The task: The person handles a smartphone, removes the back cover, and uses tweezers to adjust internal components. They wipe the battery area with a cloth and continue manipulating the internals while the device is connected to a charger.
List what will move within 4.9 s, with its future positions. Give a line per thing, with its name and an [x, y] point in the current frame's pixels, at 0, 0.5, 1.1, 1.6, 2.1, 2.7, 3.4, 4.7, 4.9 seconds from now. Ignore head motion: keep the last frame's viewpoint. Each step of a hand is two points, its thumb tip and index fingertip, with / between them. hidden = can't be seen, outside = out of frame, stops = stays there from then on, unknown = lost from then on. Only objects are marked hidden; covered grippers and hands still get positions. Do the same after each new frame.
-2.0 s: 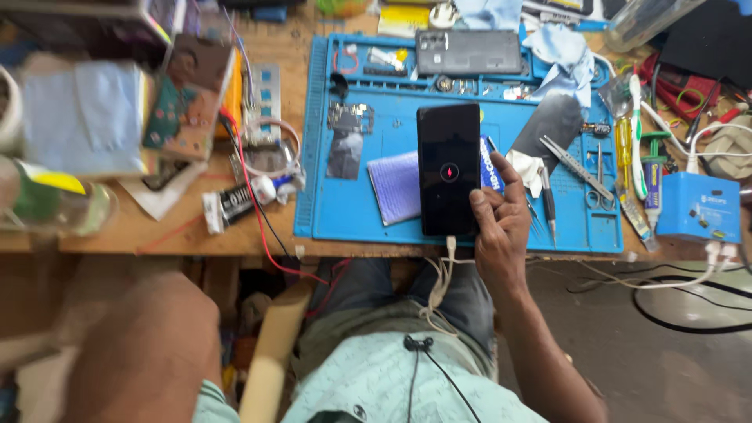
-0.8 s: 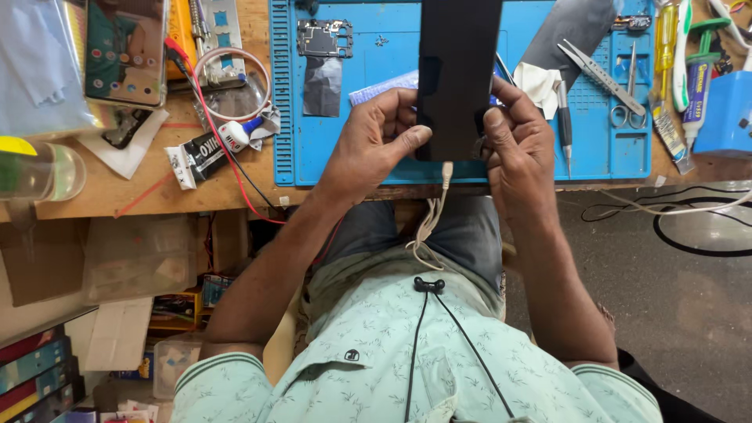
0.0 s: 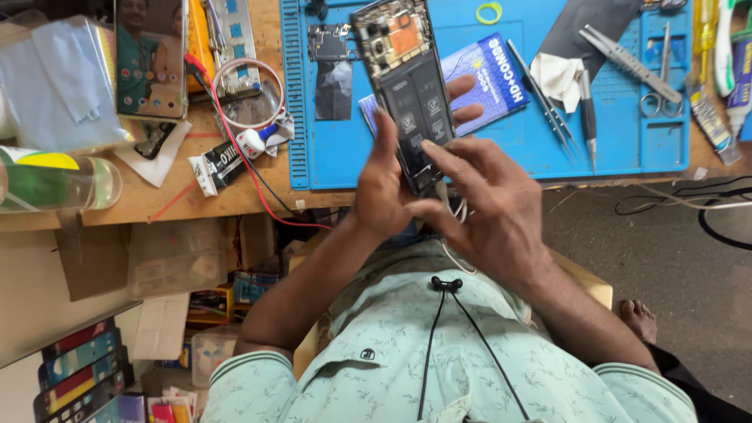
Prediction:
black smartphone with open back: [407, 94] [420, 87] [445, 70] [449, 85] [447, 89] [450, 93] [449, 91] [436, 104] [435, 102]
long pointed metal tweezers: [542, 96] [542, 96] [542, 96] [542, 96] [542, 96] [542, 96] [542, 96] [550, 97] [507, 112]
left hand: [375, 115]/[446, 79] [368, 87]/[460, 70] [440, 145]/[441, 111] [438, 139]/[441, 125] [426, 125]/[439, 132] [423, 109]/[431, 134] [417, 108]/[439, 119] [422, 194]/[418, 156] [428, 179]/[394, 116]
right hand: [429, 197]/[443, 144] [462, 154]/[452, 142] [472, 139]/[466, 128] [468, 135]/[465, 124] [468, 139]/[464, 126] [468, 147]/[463, 130] [475, 143]/[468, 128] [490, 130]/[507, 107] [446, 124]/[446, 113]

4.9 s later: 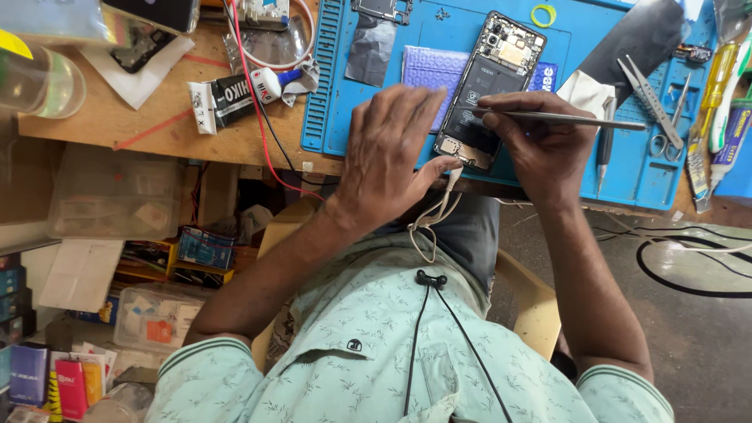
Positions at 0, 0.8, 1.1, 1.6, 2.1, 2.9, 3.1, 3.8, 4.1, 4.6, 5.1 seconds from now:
black smartphone with open back: [490, 90] [488, 90] [487, 91] [490, 91] [492, 95] [497, 92] [500, 93] [500, 93] [508, 89] [507, 92] [486, 90]
long pointed metal tweezers: [558, 119] [551, 112] [543, 137] [546, 131] [548, 139] [555, 125] [555, 127] [559, 123] [629, 94] [741, 93] [721, 85]
perforated silver tweezers: [651, 101] [651, 101] [651, 101] [651, 101] [651, 101] [651, 101] [651, 101] [651, 101] [651, 101] [651, 101] [731, 123]
left hand: [457, 169]/[443, 94] [456, 165]/[455, 86] [453, 164]/[454, 90] [458, 165]/[456, 90] [459, 166]/[460, 90] [474, 217]/[469, 152] [472, 216]/[469, 148] [472, 214]/[472, 143] [475, 212]/[471, 140] [504, 231]/[515, 159] [474, 245]/[488, 166]
right hand: [490, 116]/[494, 105] [485, 111]/[492, 106] [483, 121]/[487, 120] [487, 117]/[495, 115] [486, 119]/[492, 119] [493, 104]/[501, 105] [493, 103]/[501, 104] [503, 102]/[507, 101] [561, 79]/[574, 77] [702, 108]/[726, 88] [749, 121]/[742, 100]

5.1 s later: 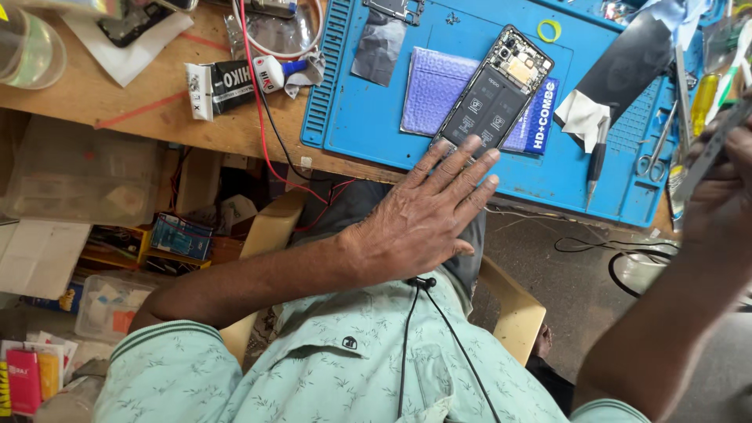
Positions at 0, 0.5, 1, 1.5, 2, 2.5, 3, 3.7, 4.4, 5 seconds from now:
black smartphone with open back: [493, 100] [505, 98] [490, 101] [492, 101] [500, 100] [505, 97] [486, 96] [485, 87] stops
long pointed metal tweezers: [683, 92] [683, 92] [683, 92] [683, 92] [683, 92] hidden hidden [596, 221] [565, 231] [554, 222]
perforated silver tweezers: [712, 150] [634, 152] [553, 207] [539, 205] [633, 204] [696, 101] [677, 141] stops
left hand: [470, 252]/[489, 176] [496, 187]/[519, 124] [487, 167]/[498, 100] [488, 165]/[507, 102] [492, 163]/[514, 101] [494, 175]/[523, 115] [486, 180]/[507, 116] [488, 168]/[508, 105] stops
right hand: [729, 151]/[724, 130] [624, 144]/[614, 132] [529, 183]/[546, 178] [517, 179]/[534, 167] [648, 168]/[625, 192] [714, 134]/[721, 118] [713, 152]/[728, 125] [546, 177]/[570, 172] [529, 184]/[543, 174] [522, 180]/[535, 171]

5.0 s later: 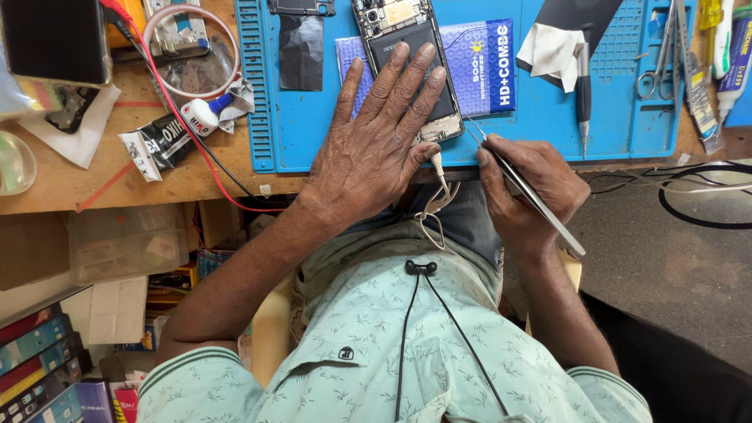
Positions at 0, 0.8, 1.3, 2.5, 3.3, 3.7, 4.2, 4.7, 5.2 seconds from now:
black smartphone with open back: [407, 66] [406, 65] [402, 71] [395, 78] [393, 76] [398, 76] [401, 83] stops
long pointed metal tweezers: [526, 192] [512, 173] [513, 171] [490, 97] [496, 34] [529, 144] [545, 180] [544, 187] [536, 192]
left hand: [441, 149]/[440, 73] [440, 150]/[441, 72] [434, 156]/[436, 80] [424, 160]/[426, 84] [425, 162]/[421, 87] [429, 163]/[425, 85] stops
right hand: [484, 151]/[494, 138] [474, 133]/[482, 120] [464, 116]/[471, 102] [433, 51]/[442, 36] [448, 27]/[448, 17] [474, 118]/[477, 112] [488, 152]/[492, 151] [486, 154]/[492, 155] [478, 154]/[483, 149]

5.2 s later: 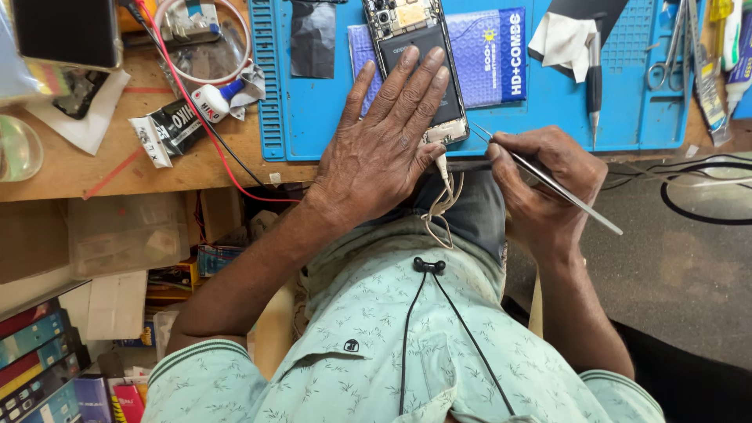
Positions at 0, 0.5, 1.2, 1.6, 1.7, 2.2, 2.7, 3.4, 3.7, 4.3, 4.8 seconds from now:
long pointed metal tweezers: [549, 180] [536, 159] [530, 161] [529, 158] [528, 157] [524, 155] [521, 154] [513, 144] [528, 140] [557, 157] [632, 194]
left hand: [447, 152]/[442, 73] [446, 152]/[442, 72] [447, 151]/[443, 71] [447, 151]/[443, 71] [447, 150]/[443, 71] [446, 150]/[443, 73] [447, 150]/[443, 73] [445, 148]/[442, 72] [449, 147]/[442, 70] [462, 63]/[453, 63] [536, 159]/[527, 158]
right hand: [492, 141]/[496, 136] [492, 131]/[501, 118] [492, 129]/[497, 117] [491, 126]/[494, 115] [491, 126]/[494, 114] [487, 123]/[489, 111] [484, 120]/[487, 108] [476, 111]/[482, 96] [492, 115]/[500, 96] [526, 137]/[534, 119] [624, 183]/[622, 169]

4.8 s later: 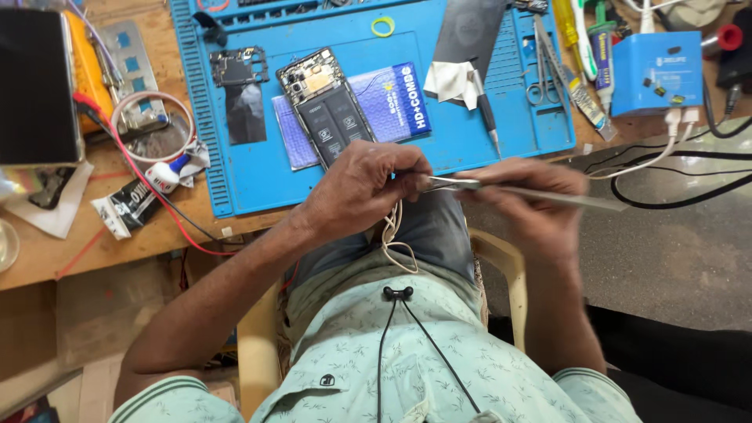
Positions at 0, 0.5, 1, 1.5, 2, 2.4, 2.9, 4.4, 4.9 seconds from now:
long pointed metal tweezers: [523, 192] [542, 51] [536, 57] stops
small white cloth: [451, 82] [451, 82] [397, 130] [361, 118] [385, 158] [382, 162] [382, 151] [380, 111] [348, 98]
left hand: [424, 175]/[422, 176] [413, 172]/[419, 135] [347, 170]/[330, 112] [346, 170]/[328, 113] [344, 166]/[325, 110] [341, 168]/[325, 112] [338, 170]/[322, 115] [336, 167]/[322, 112] [332, 166]/[318, 109]
right hand: [498, 183]/[495, 171] [530, 64]/[528, 43] [408, 115]/[404, 106] [360, 111]/[366, 113] [369, 128]/[373, 132] [367, 134]/[371, 136] [386, 140]/[385, 137] [371, 100]/[377, 98] [335, 86]/[346, 87]

